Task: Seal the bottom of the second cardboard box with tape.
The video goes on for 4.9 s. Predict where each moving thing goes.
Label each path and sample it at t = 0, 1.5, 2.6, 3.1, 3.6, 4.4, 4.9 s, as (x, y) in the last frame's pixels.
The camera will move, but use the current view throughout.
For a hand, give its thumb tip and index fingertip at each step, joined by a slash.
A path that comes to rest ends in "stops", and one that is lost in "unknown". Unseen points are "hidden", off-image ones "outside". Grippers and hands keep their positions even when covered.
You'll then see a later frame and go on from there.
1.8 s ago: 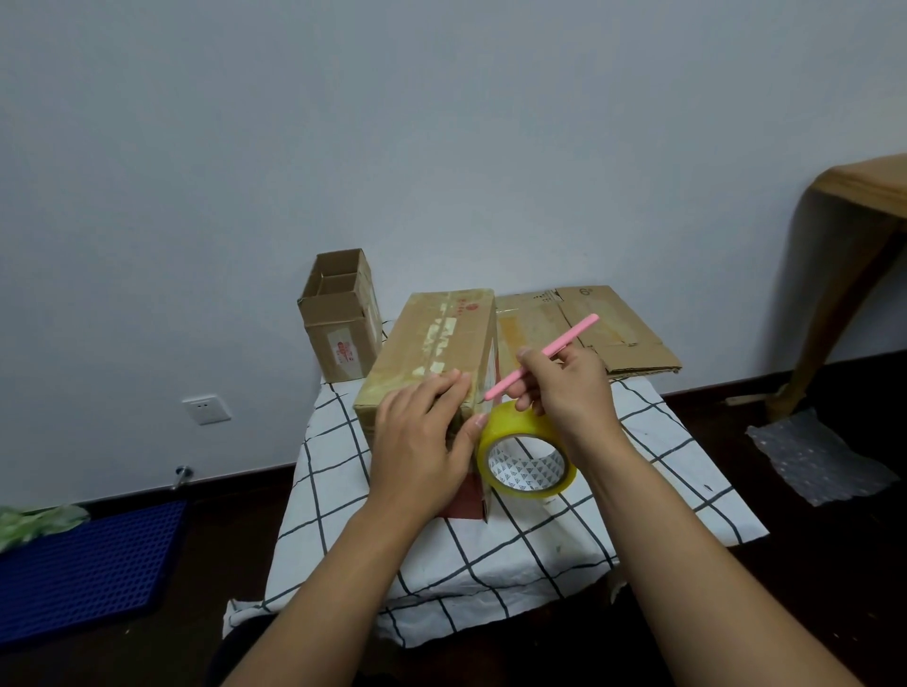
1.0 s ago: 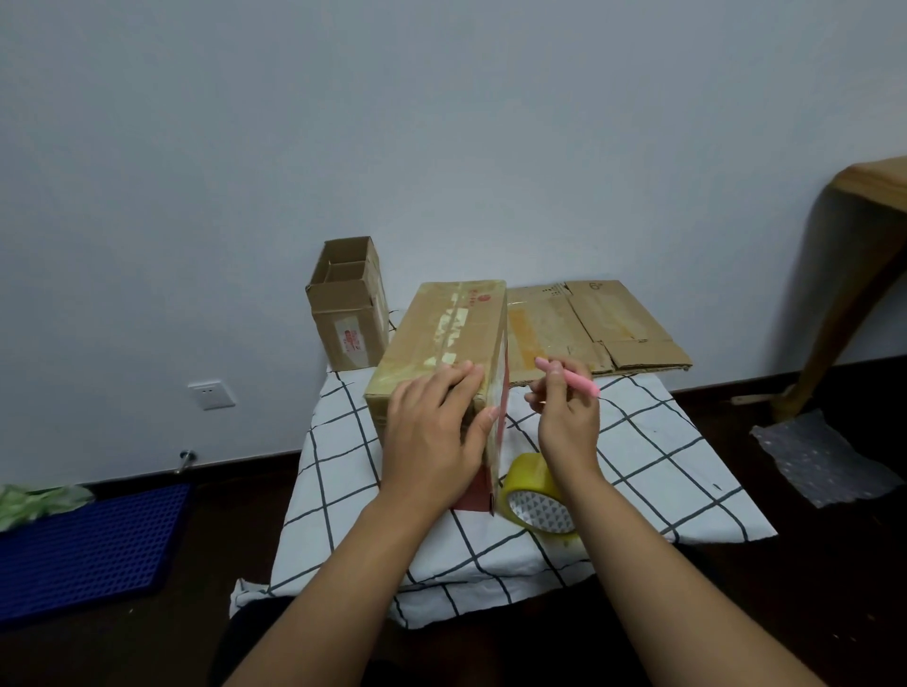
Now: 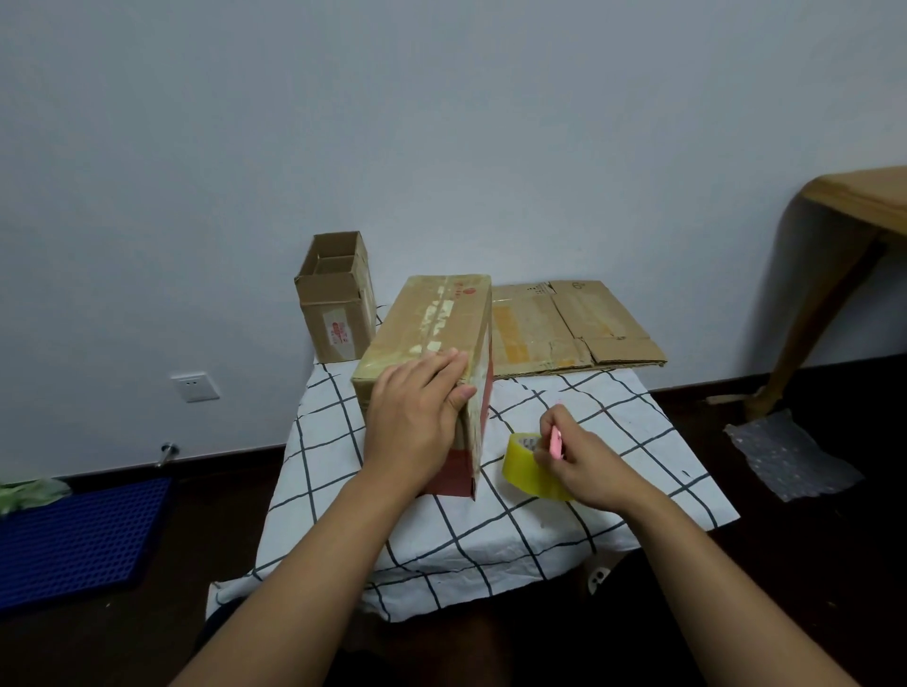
red and brown cardboard box: (432, 361) (432, 360) (410, 362) (335, 323) (362, 288) (476, 263) (455, 260)
yellow tape roll: (539, 466) (539, 486) stops
pink utility knife: (556, 441) (502, 359) (528, 364) (481, 433) (447, 484) stops
left hand: (465, 381)/(460, 357) (454, 394)/(440, 350) (372, 355)/(365, 331) (296, 325)/(282, 300) (232, 309)/(247, 308) (396, 364)/(343, 310) (403, 350)/(389, 310)
right hand: (540, 445)/(547, 443) (445, 381)/(469, 355) (477, 365)/(489, 339) (452, 448)/(460, 430) (383, 439)/(398, 413) (441, 366)/(450, 342) (440, 363)/(453, 338)

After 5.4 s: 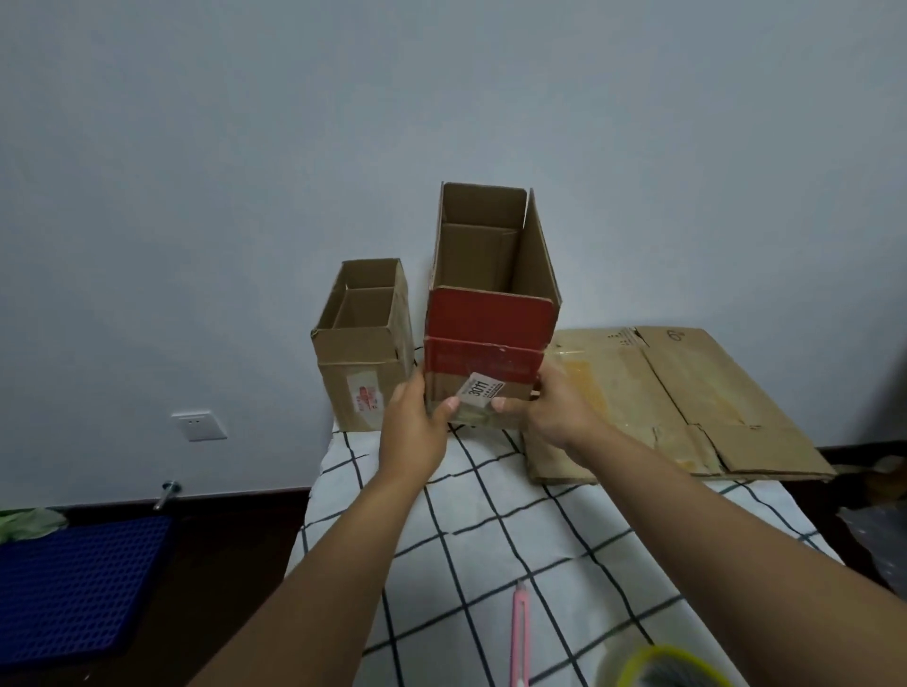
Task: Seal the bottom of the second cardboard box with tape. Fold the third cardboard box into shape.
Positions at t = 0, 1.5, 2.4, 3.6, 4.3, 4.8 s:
red and brown cardboard box: (489, 305) (460, 343) stops
large brown cardboard box: (666, 404) (637, 401) (627, 401) (607, 257) (441, 312) (411, 351)
left hand: (454, 395)/(444, 361) (595, 481)/(572, 448) (560, 422)/(538, 423) (449, 391)/(444, 351) (122, 536)/(106, 462) (111, 496)/(101, 432)
right hand: (487, 402)/(497, 370) (642, 483)/(651, 446) (684, 509)/(706, 467) outside (784, 420)/(762, 329) (700, 428)/(709, 350)

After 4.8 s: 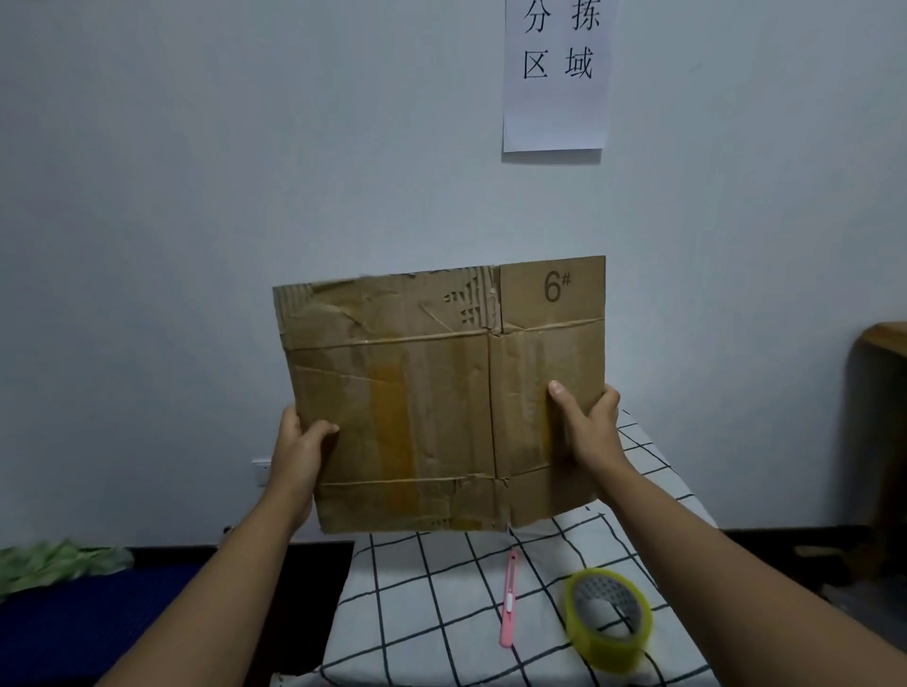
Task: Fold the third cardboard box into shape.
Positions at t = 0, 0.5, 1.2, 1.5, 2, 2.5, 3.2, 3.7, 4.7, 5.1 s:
large brown cardboard box: (446, 397) (426, 422) (474, 444) (463, 449) (457, 448) (455, 448) (458, 457) (456, 456) (464, 455) (477, 462)
left hand: (331, 422)/(323, 400) (347, 435)/(330, 409) (401, 427)/(381, 414) (398, 441)/(375, 425) (382, 403)/(353, 385) (375, 381)/(390, 396) (384, 403)/(371, 381) (430, 376)/(412, 327) (450, 430)/(423, 377) (460, 430)/(440, 392)
right hand: (553, 381)/(589, 377) (525, 393)/(521, 397) (570, 413)/(536, 425) (555, 415)/(526, 420) (572, 378)/(565, 363) (525, 379)/(512, 389) (524, 394)/(525, 377) (534, 399)/(521, 391) (544, 391)/(539, 371) (541, 395)/(542, 380)

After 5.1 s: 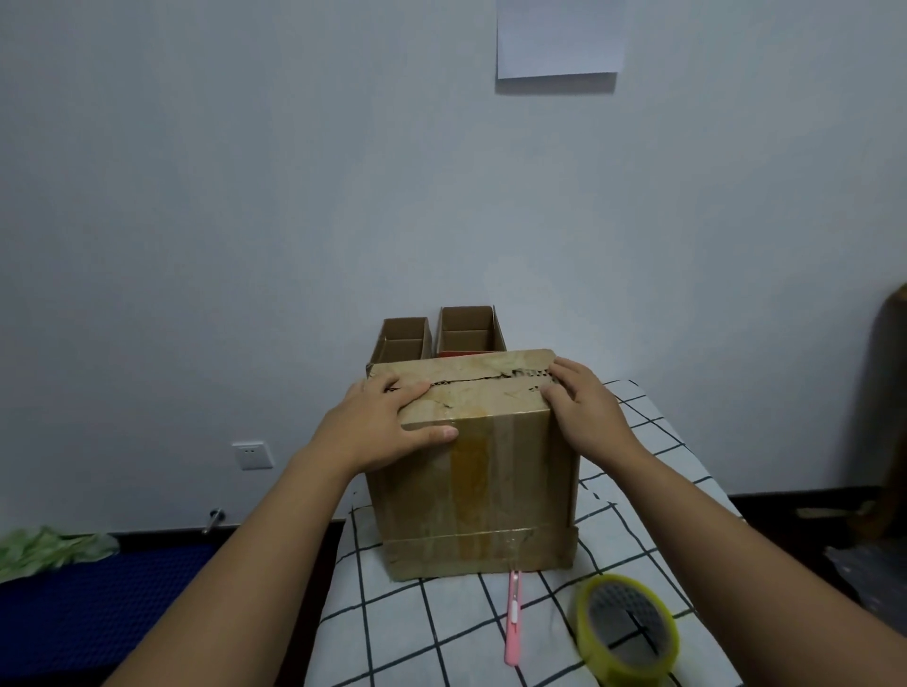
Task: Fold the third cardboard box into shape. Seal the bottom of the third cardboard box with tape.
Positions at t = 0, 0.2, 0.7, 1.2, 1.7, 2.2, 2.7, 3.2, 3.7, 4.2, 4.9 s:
large brown cardboard box: (473, 462) (473, 463) (481, 483) (493, 502) (491, 508) (475, 511) (458, 498) (444, 469) stops
yellow tape roll: (626, 630) (626, 630) (626, 630) (622, 635) (621, 626) (632, 460) (513, 311) (462, 365) (455, 371) (458, 370) (474, 362)
left hand: (451, 430)/(427, 378) (463, 424)/(435, 374) (464, 421)/(443, 374) (467, 420)/(449, 382) (465, 424)/(449, 383) (464, 421)/(448, 381) (449, 429)/(441, 389) (435, 400)/(416, 355) (421, 385)/(417, 360) (416, 369)/(418, 368) (422, 354)/(426, 341)
right hand: (548, 381)/(547, 362) (548, 379)/(546, 360) (605, 432)/(593, 422) (625, 656)/(615, 634) (662, 654)/(641, 643) (672, 510)/(661, 490) (540, 345)/(531, 320) (462, 383)/(463, 354) (453, 401)/(459, 364) (456, 397)/(462, 361) (477, 387)/(485, 361)

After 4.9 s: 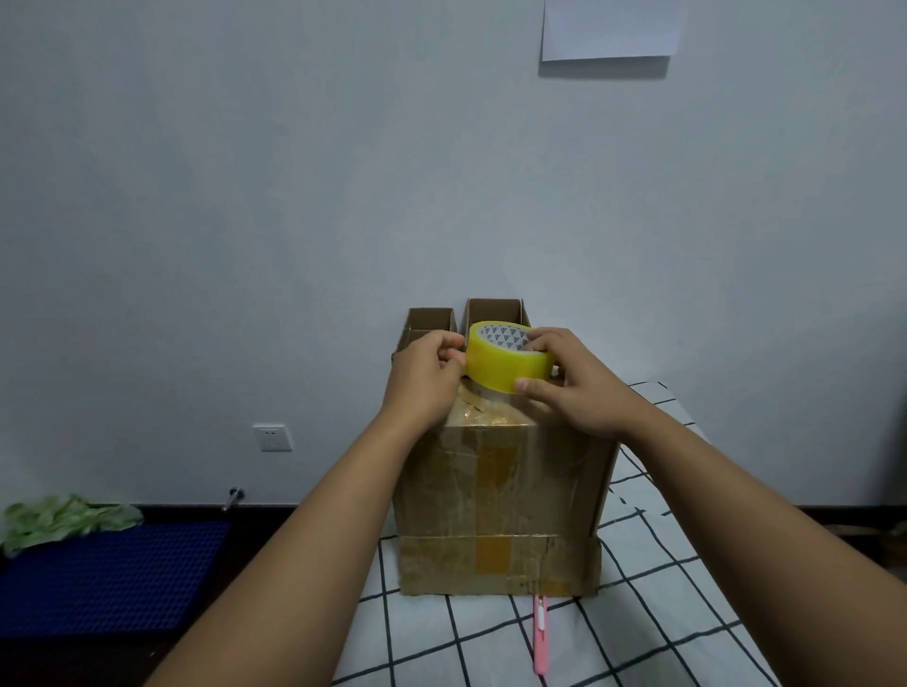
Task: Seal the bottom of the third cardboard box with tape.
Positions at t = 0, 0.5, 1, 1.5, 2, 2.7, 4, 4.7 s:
yellow tape roll: (509, 357) (494, 349) (492, 351) (496, 342) (494, 334) (495, 327) (482, 343) (485, 328)
left hand: (456, 347)/(460, 334) (442, 346)/(450, 333) (438, 339)/(444, 343) (438, 332)/(446, 341) (424, 329)/(438, 340) (421, 327)/(444, 340) (417, 345)/(422, 346) (421, 335)/(438, 356)
right hand: (513, 384)/(521, 357) (498, 374)/(508, 344) (500, 363)/(508, 335) (487, 362)/(502, 318) (505, 347)/(525, 309) (510, 308)/(505, 329) (485, 361)/(518, 342) (501, 319)/(499, 328)

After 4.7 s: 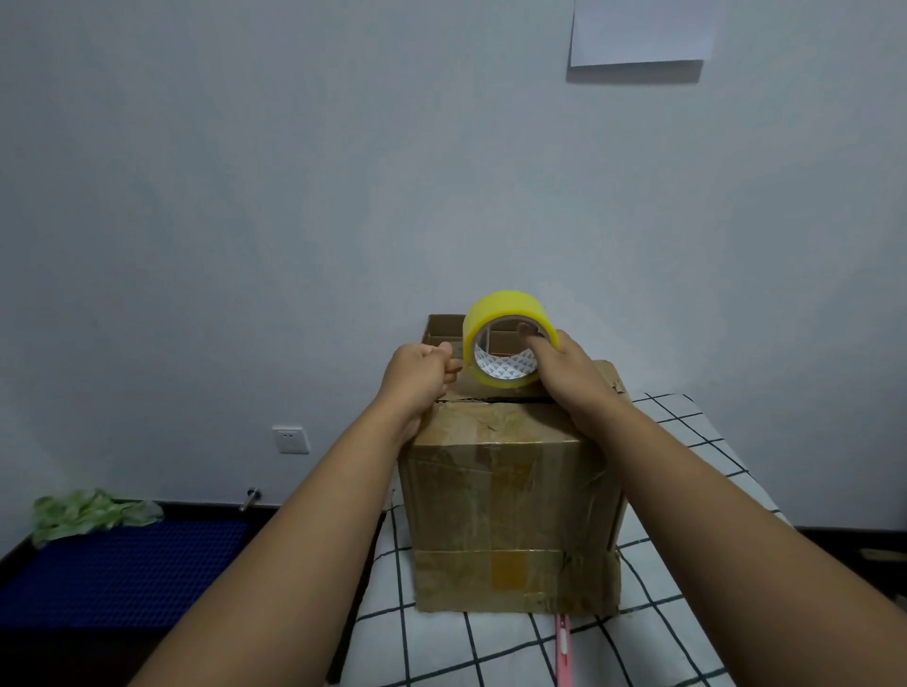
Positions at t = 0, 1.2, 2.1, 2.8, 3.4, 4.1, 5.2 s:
yellow tape roll: (510, 339) (527, 360) (518, 362) (528, 359) (527, 359) (526, 360) (512, 361)
left hand: (445, 344)/(462, 367) (395, 382)/(397, 398) (409, 409)/(411, 415) (421, 403)/(441, 407) (421, 397)/(426, 403) (417, 414)/(416, 404) (464, 405)/(440, 367)
right hand: (527, 330)/(524, 339) (542, 352)/(541, 334) (537, 355)/(528, 336) (543, 372)/(545, 359) (548, 372)/(552, 361) (544, 374)/(550, 365) (535, 366)/(546, 361)

